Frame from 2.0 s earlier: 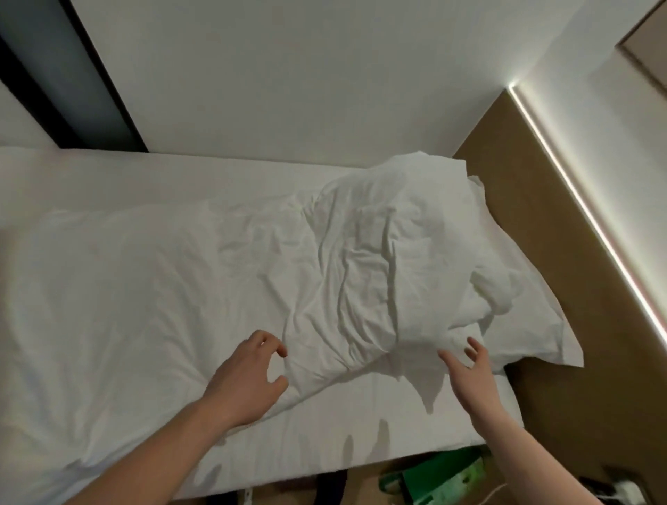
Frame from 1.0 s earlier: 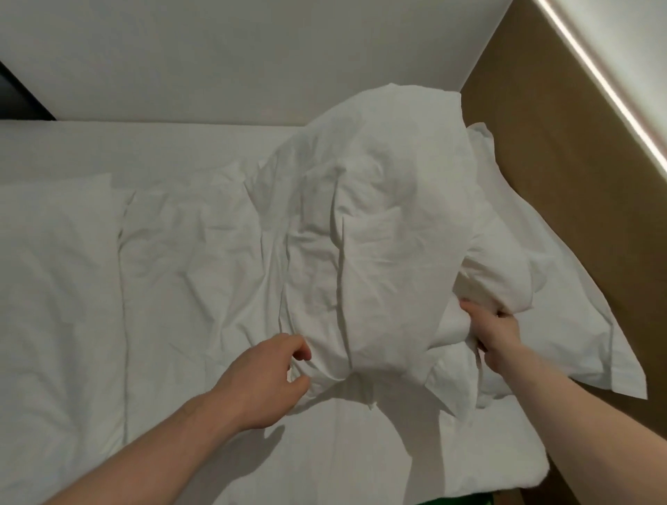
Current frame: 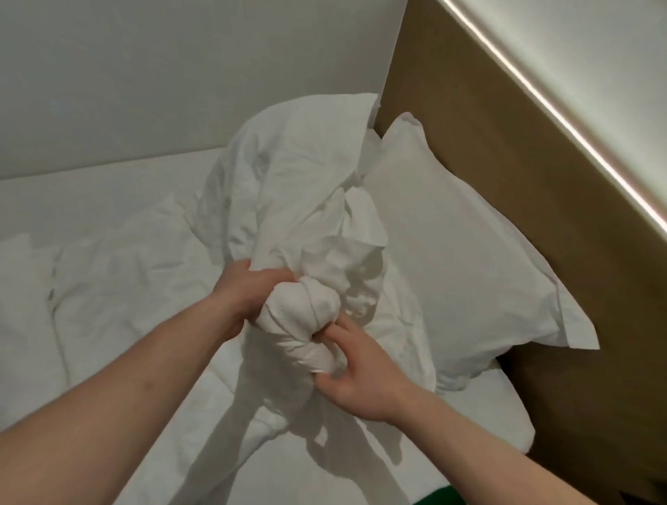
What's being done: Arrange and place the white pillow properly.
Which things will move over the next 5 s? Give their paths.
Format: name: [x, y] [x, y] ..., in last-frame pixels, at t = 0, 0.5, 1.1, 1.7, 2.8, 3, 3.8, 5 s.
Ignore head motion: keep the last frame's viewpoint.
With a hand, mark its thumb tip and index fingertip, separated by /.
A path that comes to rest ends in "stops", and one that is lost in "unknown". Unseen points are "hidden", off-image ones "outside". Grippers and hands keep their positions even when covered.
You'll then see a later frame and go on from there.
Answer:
white quilt: [198, 302] [123, 316] [0, 407] outside outside outside [1, 407] [14, 418]
plump white pillow: hidden hidden [257, 318] [257, 318] [257, 318] [257, 318] [328, 263] [284, 275]
left hand: [295, 276]/[284, 273] [278, 291]/[275, 271] [116, 500]/[110, 471] [153, 377]/[160, 372] [53, 488]/[45, 486] [106, 458]/[77, 429] [63, 489]/[60, 495] [129, 486]/[104, 471]
right hand: [315, 366]/[302, 334] [260, 230]/[287, 206] [136, 435]/[135, 380] [265, 339]/[299, 301] [149, 442]/[141, 410] [229, 388]/[235, 351] [359, 262]/[367, 222] [230, 439]/[250, 394]

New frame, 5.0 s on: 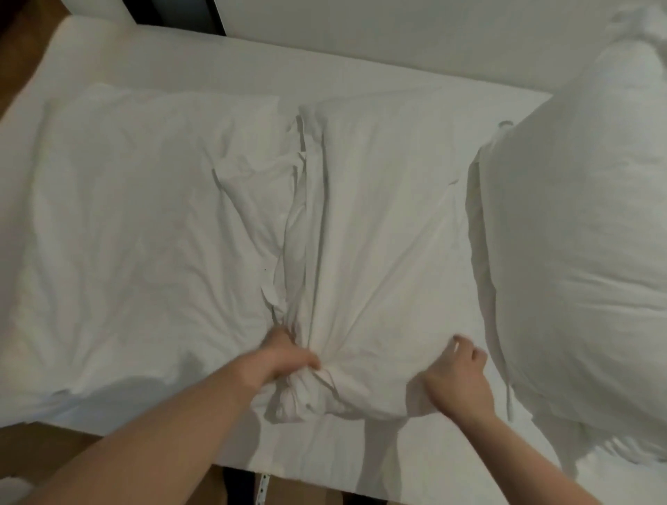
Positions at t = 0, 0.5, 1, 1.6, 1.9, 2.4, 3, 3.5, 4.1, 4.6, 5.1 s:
white quilt: [255, 255] [267, 239] [289, 237] [271, 247] [277, 251] [267, 261] [267, 261] [228, 264] [236, 253] [216, 259] [164, 243]
left hand: [325, 362]/[290, 334] [351, 214]/[304, 220] [393, 198]/[399, 192] [358, 313]/[358, 332] [394, 346]/[399, 361] [255, 344]/[254, 314] [123, 352]/[122, 329] [58, 358]/[55, 335] [73, 296]/[66, 268] [56, 249]/[45, 254] outside
right hand: [428, 377]/[450, 345] [325, 325]/[351, 288] [366, 308]/[368, 269] [360, 350]/[363, 310] [386, 377]/[385, 329] [356, 388]/[362, 337] [209, 355]/[269, 331] [164, 364]/[167, 358] [208, 282]/[257, 259] [201, 247]/[227, 228] [112, 231]/[157, 230]

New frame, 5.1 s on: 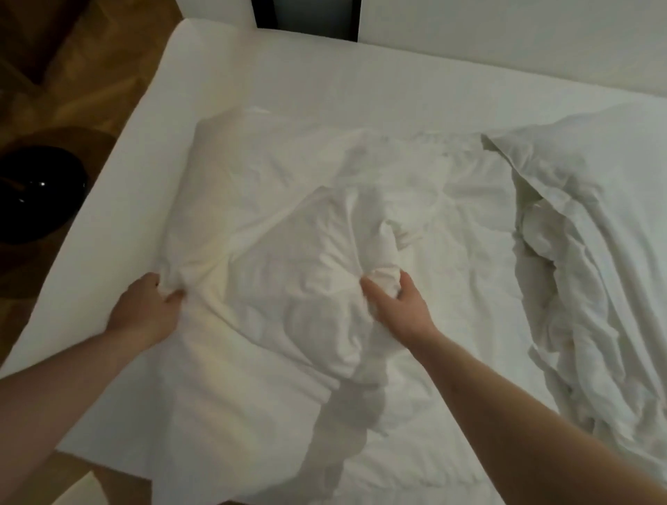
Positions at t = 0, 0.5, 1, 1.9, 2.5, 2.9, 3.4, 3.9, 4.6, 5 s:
white quilt: [438, 297] [430, 314] [433, 301] [433, 301] [438, 306] [463, 327] [541, 321] [596, 326] [520, 319] [510, 304]
left hand: [180, 291]/[163, 298] [321, 421]/[311, 356] [311, 308]/[309, 286] [339, 336]/[326, 291] [332, 415]/[329, 360] [446, 450]/[431, 402] outside/[608, 372] [664, 384]/outside [631, 452]/[596, 427] [619, 314]/[525, 301]
right hand: [359, 278]/[380, 271] [383, 468]/[388, 458] [403, 254]/[448, 252] [381, 300]/[410, 290] [399, 418]/[416, 401] [574, 474]/[595, 426] outside outside outside [649, 378]/outside

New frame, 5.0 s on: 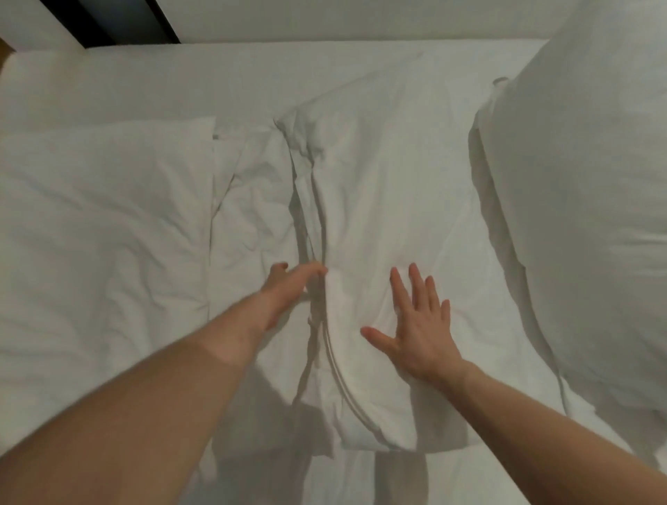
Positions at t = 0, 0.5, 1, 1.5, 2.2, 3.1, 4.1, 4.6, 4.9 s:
white quilt: [240, 276] [246, 270] [247, 278] [262, 268] [238, 283] [217, 287] [223, 296] [216, 290] [223, 291]
left hand: [331, 268]/[293, 270] [349, 244]/[322, 204] [323, 211]/[279, 228] [326, 229]/[284, 224] [274, 283]/[251, 256] [179, 257]/[163, 241] [199, 239]/[210, 214] [154, 201]/[135, 153] [201, 263]/[195, 222]
right hand: [364, 323]/[397, 268] [361, 368]/[386, 314] [352, 368]/[381, 319] [350, 368]/[375, 320] [333, 362]/[367, 320] [137, 436]/[164, 391] [157, 430]/[168, 370] [158, 415]/[164, 356] [152, 441]/[189, 380]

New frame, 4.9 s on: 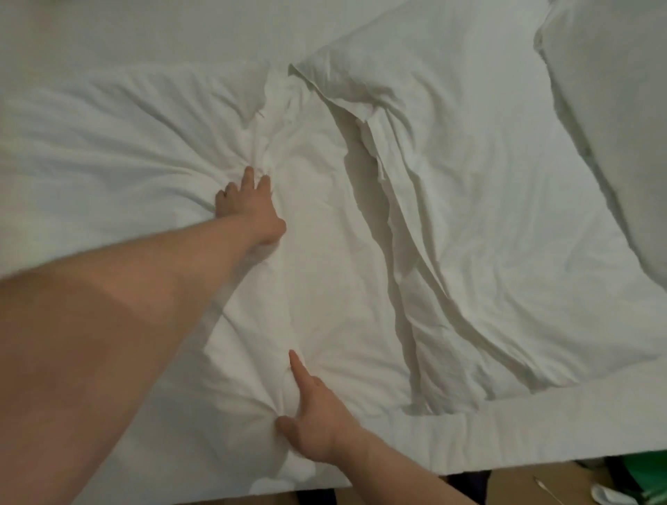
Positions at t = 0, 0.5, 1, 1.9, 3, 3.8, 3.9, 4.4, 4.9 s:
white quilt: [313, 250] [323, 237] [352, 247] [384, 227] [384, 227] [361, 245] [374, 245] [364, 262] [163, 354]
left hand: [282, 222]/[264, 177] [495, 314]/[448, 310] [462, 305]/[407, 254] [502, 225]/[467, 168] [503, 222]/[472, 173] [489, 344]/[432, 317] [493, 335]/[433, 285] [539, 350]/[491, 296] [321, 387]/[314, 325]
right hand: [282, 418]/[296, 351] [507, 378]/[489, 335] [606, 333]/[598, 299] [562, 292]/[585, 244] [601, 283]/[608, 242] [619, 292]/[603, 296] [627, 294]/[602, 299] [656, 289]/[663, 255] [588, 325]/[604, 157]

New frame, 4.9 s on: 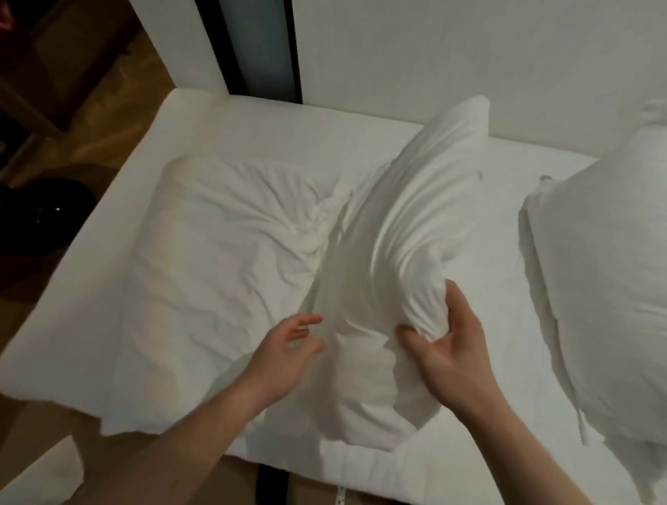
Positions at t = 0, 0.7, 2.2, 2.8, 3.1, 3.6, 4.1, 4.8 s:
white quilt: [302, 297] [228, 282] [187, 262] [197, 268] [200, 258] [200, 258] [200, 258] [204, 281]
left hand: [324, 340]/[327, 319] [154, 324]/[150, 318] [147, 204]/[133, 206] [139, 225]/[132, 233] [163, 174]/[144, 148] [211, 205]/[206, 175] [167, 237]/[137, 203] [122, 343]/[129, 330]
right hand: [406, 330]/[414, 286] [154, 446]/[148, 400] [152, 301]/[187, 261] [157, 361]/[178, 320] [170, 274]/[197, 236] [183, 290]/[214, 263] [170, 318]/[207, 286] [144, 387]/[170, 356]

